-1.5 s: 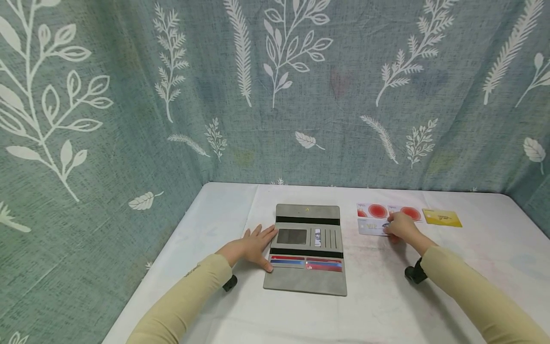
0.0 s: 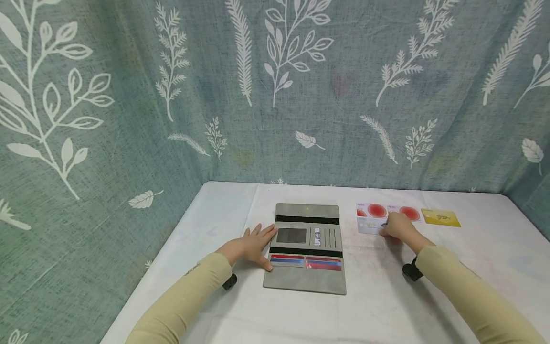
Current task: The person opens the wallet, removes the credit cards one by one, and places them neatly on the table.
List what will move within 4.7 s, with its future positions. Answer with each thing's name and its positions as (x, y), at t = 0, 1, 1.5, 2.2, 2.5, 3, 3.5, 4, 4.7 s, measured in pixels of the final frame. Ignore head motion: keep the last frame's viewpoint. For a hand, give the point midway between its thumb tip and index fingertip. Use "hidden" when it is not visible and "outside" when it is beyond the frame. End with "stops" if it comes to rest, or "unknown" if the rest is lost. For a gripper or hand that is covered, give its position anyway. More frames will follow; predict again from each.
right hand: (372, 231) (369, 221) (336, 222) (308, 232) stops

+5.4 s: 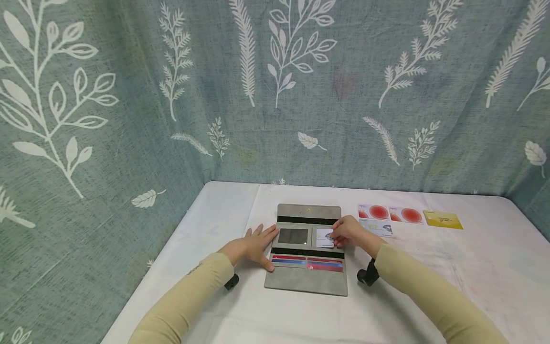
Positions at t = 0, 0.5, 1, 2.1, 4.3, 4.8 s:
silver credit card: (325, 238) (330, 238) (337, 238) (367, 237) hidden (412, 231)
right hand: (319, 233) (331, 234) (340, 234) (367, 231) unknown

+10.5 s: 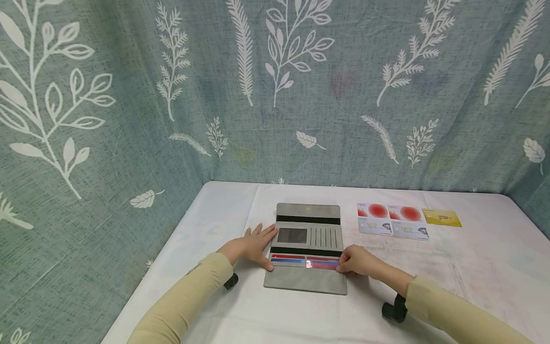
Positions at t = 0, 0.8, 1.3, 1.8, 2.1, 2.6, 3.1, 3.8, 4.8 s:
red VIP card: (324, 267) (324, 267) (324, 266) (325, 266) (325, 265) (325, 264) (326, 259) (327, 259) (328, 253)
right hand: (328, 268) (329, 268) (329, 267) (329, 264) (328, 266) (328, 263) (328, 256) (329, 259) (330, 248)

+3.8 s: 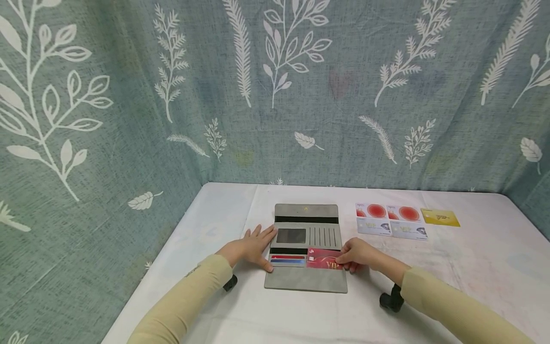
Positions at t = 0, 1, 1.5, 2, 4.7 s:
red VIP card: (326, 259) (327, 253) (336, 244) (356, 236) (447, 236)
right hand: (328, 259) (329, 248) (340, 237) (358, 232) (453, 234)

